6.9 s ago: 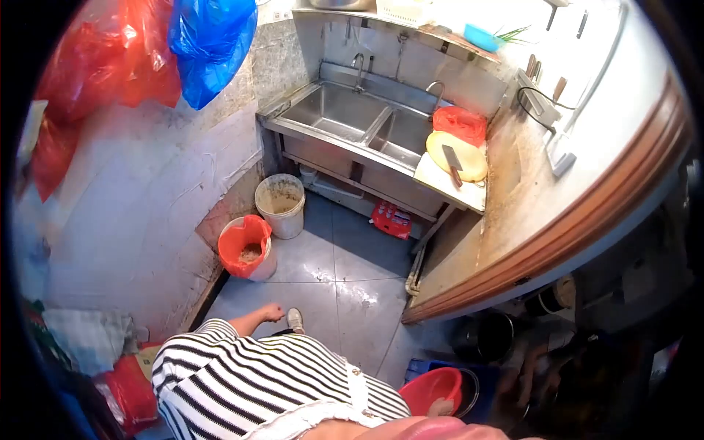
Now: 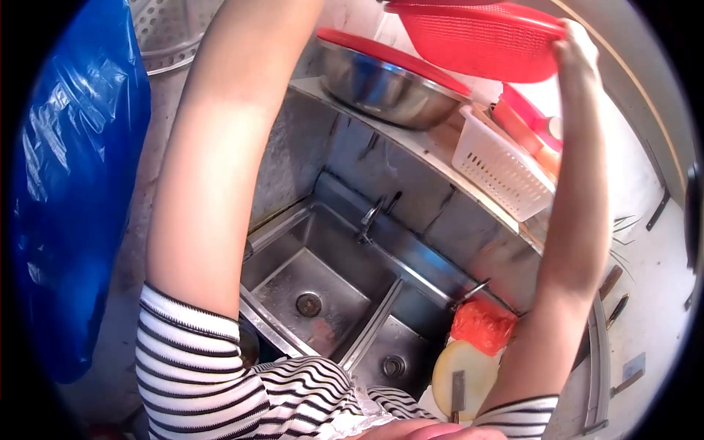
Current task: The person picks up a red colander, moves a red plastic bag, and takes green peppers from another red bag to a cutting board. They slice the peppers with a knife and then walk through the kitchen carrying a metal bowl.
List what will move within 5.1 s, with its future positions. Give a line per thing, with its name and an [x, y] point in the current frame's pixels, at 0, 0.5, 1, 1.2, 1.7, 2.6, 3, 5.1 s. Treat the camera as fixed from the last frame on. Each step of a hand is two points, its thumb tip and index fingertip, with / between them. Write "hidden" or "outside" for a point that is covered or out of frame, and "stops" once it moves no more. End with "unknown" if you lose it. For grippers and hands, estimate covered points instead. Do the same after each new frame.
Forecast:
small red plastic bag: [482, 326] [482, 326] [482, 326] [482, 326] [482, 326] [516, 328] [399, 312] hidden

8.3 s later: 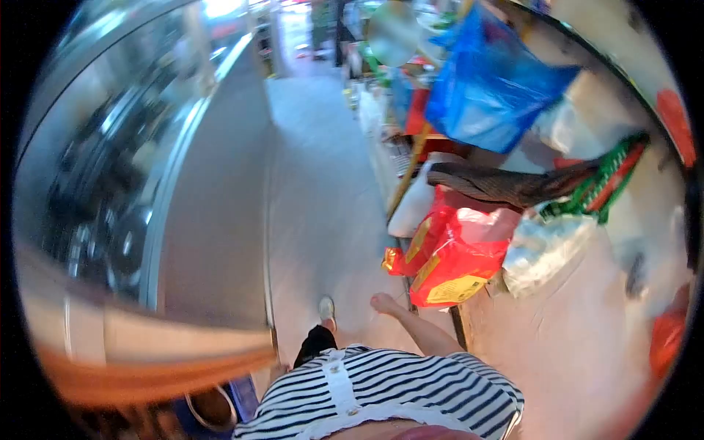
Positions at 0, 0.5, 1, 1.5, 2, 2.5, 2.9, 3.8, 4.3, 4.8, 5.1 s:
left hand: [294, 362]/[294, 365] [346, 249]/[339, 252] [583, 405]/[589, 397] unknown
right hand: [371, 305]/[374, 307] [427, 337]/[426, 339] outside outside unknown

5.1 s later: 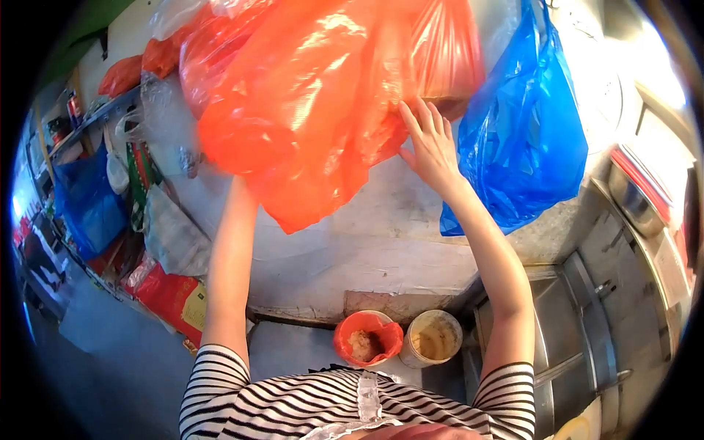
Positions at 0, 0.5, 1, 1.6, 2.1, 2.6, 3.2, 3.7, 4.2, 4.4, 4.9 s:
large orange-red plastic bag: [306, 115] [287, 163] [287, 163] [287, 163] [287, 163] [287, 163] [287, 163] hidden hidden hidden hidden
clear plastic bag: hidden hidden hidden [265, 163] [234, 352] [221, 378] [207, 405] [201, 398] [195, 394] [197, 396] [201, 399]
left hand: [290, 106]/[279, 88] [295, 136]/[283, 124] [277, 142]/[265, 137] [266, 175]/[263, 171] [211, 374]/[211, 374] outside [222, 430]/[226, 434] [212, 424]/[216, 426] [202, 415]/[208, 417] [210, 420]/[215, 422] [211, 425]/[215, 426]
right hand: [408, 146]/[407, 106] [355, 157]/[353, 137] [333, 212]/[336, 203] [267, 187]/[276, 179] [326, 279]/[325, 282] [327, 319]/[326, 322] [297, 370]/[298, 374] [270, 381]/[274, 383] [265, 350]/[269, 353] [262, 349]/[266, 352] [257, 362]/[261, 364]

